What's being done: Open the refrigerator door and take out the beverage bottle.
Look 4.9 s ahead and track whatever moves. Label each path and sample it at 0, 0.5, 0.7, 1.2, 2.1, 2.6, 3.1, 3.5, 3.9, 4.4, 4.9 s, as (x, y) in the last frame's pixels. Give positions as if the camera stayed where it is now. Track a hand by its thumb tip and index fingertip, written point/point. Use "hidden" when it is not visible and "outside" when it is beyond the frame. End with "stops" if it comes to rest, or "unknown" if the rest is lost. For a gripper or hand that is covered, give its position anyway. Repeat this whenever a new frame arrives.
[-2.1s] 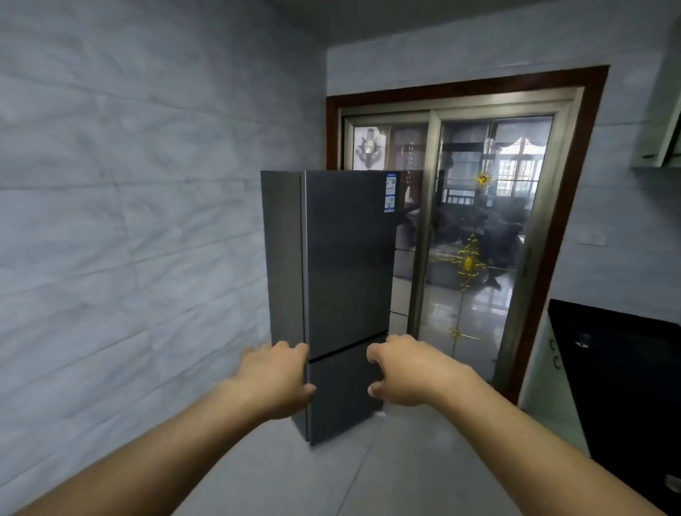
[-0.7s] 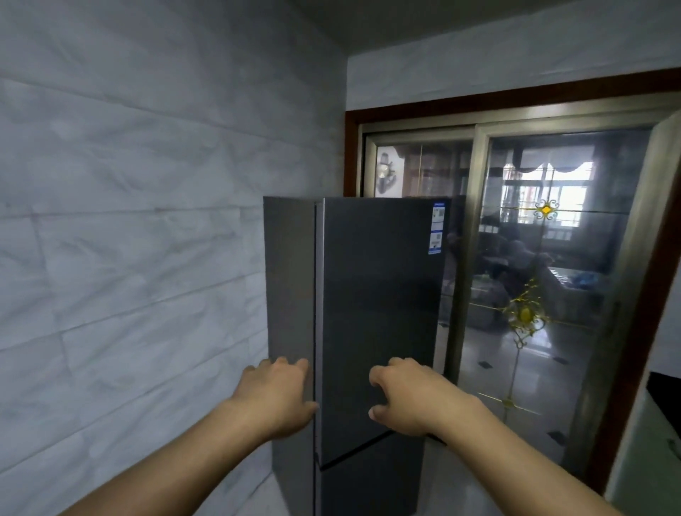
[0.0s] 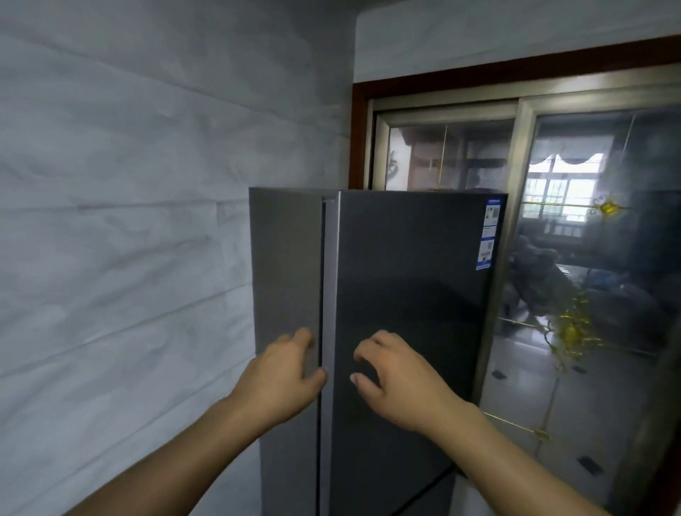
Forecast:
dark gray upper refrigerator door: (410, 346) (409, 337) (415, 330) (440, 347) (573, 392) (589, 357) (599, 353) (607, 359) (608, 366) (594, 368) (531, 362)
blue-labeled plastic beverage bottle: hidden hidden hidden hidden (400, 281) (400, 281) (392, 283) (394, 283) (420, 292) (442, 318) (367, 322)
light blue bottle cap: hidden hidden hidden hidden (404, 251) (404, 251) (393, 254) (395, 253) (424, 252) (451, 262) (378, 260)
left hand: (330, 365)/(316, 338) (339, 326)/(333, 314) (342, 328)/(333, 317) (414, 383)/(401, 350) (607, 366)/(625, 350) (400, 296)/(396, 288) (401, 284)/(383, 280) (403, 286)/(390, 280) (433, 294)/(414, 282) (451, 329)/(439, 306) (375, 336)/(362, 305)
right hand: (350, 373)/(352, 357) (328, 309)/(329, 300) (327, 308)/(330, 304) (396, 343)/(395, 333) (621, 308)/(620, 294) (505, 293)/(512, 286) (501, 284)/(508, 283) (508, 284)/(520, 282) (530, 290)/(544, 284) (660, 352)/(680, 344) (485, 376)/(493, 339)

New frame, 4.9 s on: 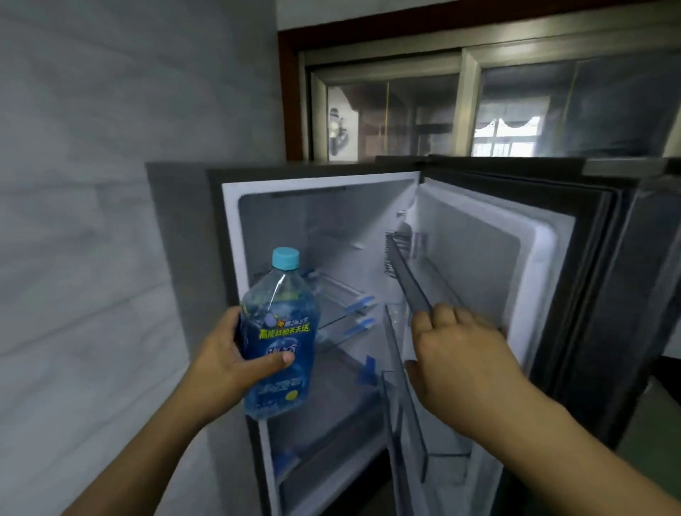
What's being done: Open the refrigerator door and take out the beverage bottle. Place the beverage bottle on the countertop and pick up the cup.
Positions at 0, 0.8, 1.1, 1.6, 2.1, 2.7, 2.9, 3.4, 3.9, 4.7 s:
dark gray upper refrigerator door: (484, 346) (419, 330) (370, 331) (372, 308) (352, 317) (352, 317) (352, 317) hidden hidden hidden
blue-labeled plastic beverage bottle: (280, 340) (102, 376) (95, 379) (56, 400) (236, 455) outside hidden hidden hidden hidden
light blue bottle cap: (285, 257) (99, 291) (94, 294) (53, 312) (262, 382) outside hidden hidden hidden hidden
left hand: (291, 361)/(271, 319) (112, 394)/(97, 353) (102, 396)/(97, 356) (57, 419)/(57, 376) (220, 509)/(229, 425) outside unknown
right hand: (432, 396)/(440, 346) (281, 371)/(301, 359) (249, 360)/(268, 348) (235, 347)/(234, 333) (224, 399)/(251, 387) outside unknown

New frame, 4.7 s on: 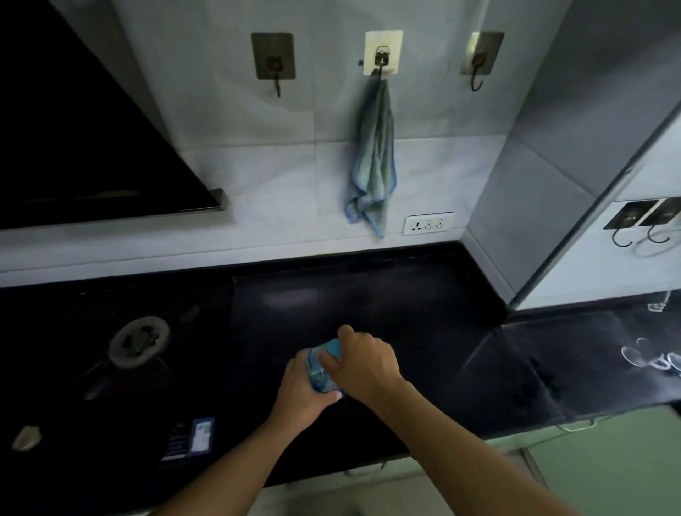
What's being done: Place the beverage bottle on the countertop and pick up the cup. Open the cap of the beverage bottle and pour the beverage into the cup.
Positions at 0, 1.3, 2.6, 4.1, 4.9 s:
blue-labeled plastic beverage bottle: (323, 370) (339, 364) (339, 364) (339, 364) (323, 355)
light blue bottle cap: (334, 348) (338, 336) (338, 336) (338, 336) (338, 317)
small clear glass cup with handle: (636, 354) (636, 354) (654, 352) (343, 424) (346, 421)
left hand: (342, 402)/(325, 360) (432, 427)/(411, 395) (470, 424)/(430, 387) (356, 443)/(336, 420) (342, 385)/(311, 345)
right hand: (322, 348)/(344, 346) (474, 393)/(480, 377) (663, 373)/(669, 368) (386, 422)/(384, 413) (323, 317)/(341, 321)

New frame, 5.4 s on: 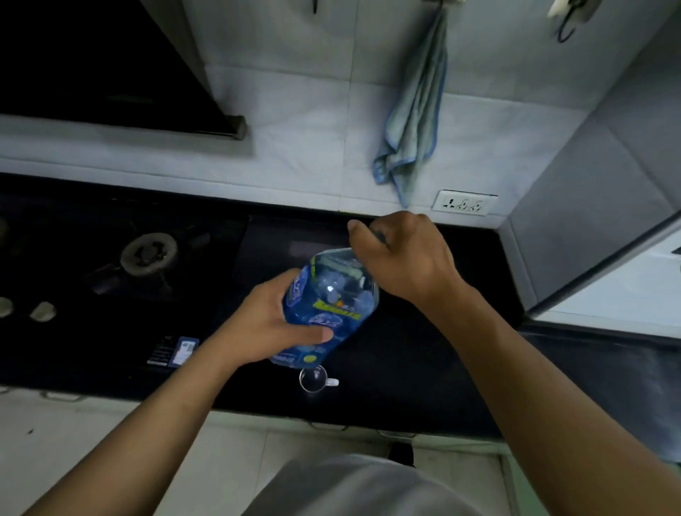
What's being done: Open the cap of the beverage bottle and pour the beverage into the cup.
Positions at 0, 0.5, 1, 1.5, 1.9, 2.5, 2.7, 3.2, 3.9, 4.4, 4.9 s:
blue-labeled plastic beverage bottle: (325, 305) (314, 302) (311, 309) (294, 336) (262, 371) (260, 394) (259, 397) (259, 401) (259, 403) (256, 409) (259, 421)
light blue bottle cap: (378, 236) hidden hidden hidden (360, 296) (380, 345) (380, 349) (381, 354) (391, 365) (390, 365) (388, 370)
left hand: (330, 335)/(327, 291) (316, 344)/(298, 293) (306, 344)/(291, 292) (293, 367)/(294, 321) (256, 408)/(252, 364) (259, 428)/(245, 376) (263, 430)/(244, 376) (269, 428)/(251, 373) (274, 429)/(252, 378) (278, 424)/(250, 380) (294, 397)/(260, 406)
right hand: (353, 221)/(392, 254) (354, 249)/(375, 290) (357, 265)/(372, 298) (336, 273)/(359, 298) (354, 300)/(353, 293) (372, 347)/(376, 346) (373, 352)/(377, 351) (373, 357)/(378, 356) (384, 368)/(389, 369) (382, 368)/(388, 372) (380, 372)/(386, 377)

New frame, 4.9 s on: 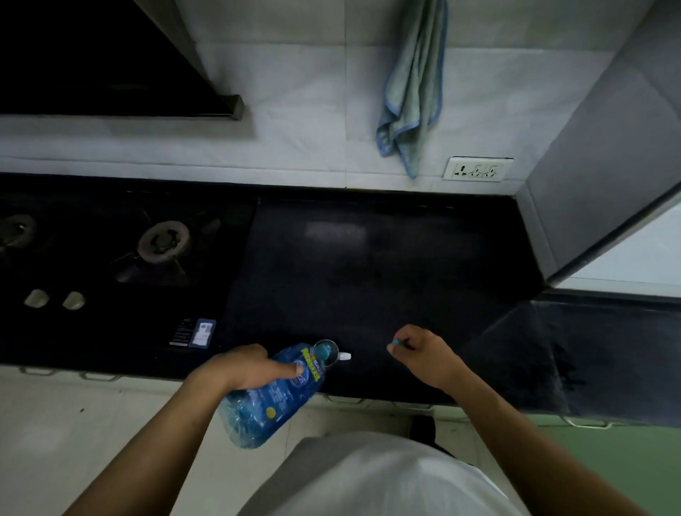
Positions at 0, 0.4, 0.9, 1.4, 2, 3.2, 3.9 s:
blue-labeled plastic beverage bottle: (273, 394) (294, 375) (359, 345) (402, 340) (439, 330) (435, 319) outside
light blue bottle cap: (397, 343) (404, 329) (415, 305) (461, 286) (508, 261) hidden outside
left hand: (304, 370)/(273, 380) (308, 377)/(287, 361) (367, 383)/(338, 333) (415, 378)/(380, 329) (452, 364)/(418, 314) (446, 354)/(413, 302) outside
right hand: (389, 345)/(396, 350) (386, 334)/(394, 347) (415, 316)/(400, 299) (461, 285)/(460, 284) (500, 252)/(512, 277) (460, 257)/(489, 289) (142, 486)/outside

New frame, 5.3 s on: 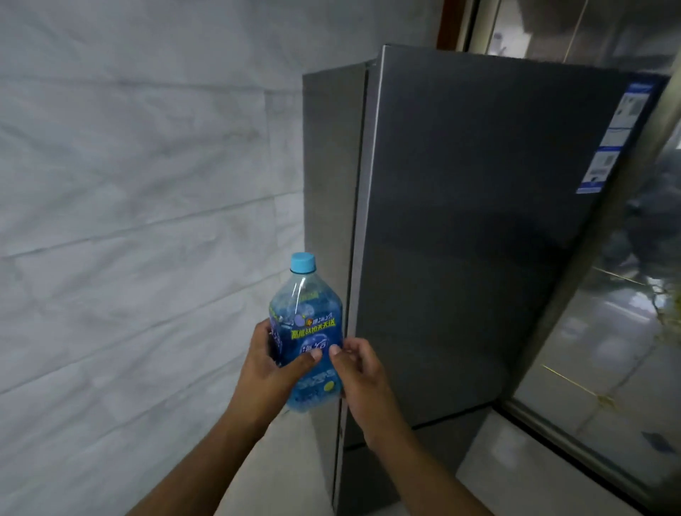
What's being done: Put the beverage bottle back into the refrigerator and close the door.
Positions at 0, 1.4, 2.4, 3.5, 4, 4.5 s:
dark gray upper refrigerator door: (468, 250) (579, 278) outside outside outside (648, 253)
blue-labeled plastic beverage bottle: (306, 338) (385, 265) (497, 266) (448, 200) stops
light blue bottle cap: (303, 262) (397, 183) (517, 190) (457, 166) stops
left hand: (319, 351)/(294, 320) (392, 281)/(381, 251) (512, 273)/(492, 255) (525, 187)/(524, 177) outside (542, 219)/(546, 178)
right hand: (330, 347)/(332, 348) (501, 362)/(504, 327) outside outside unknown

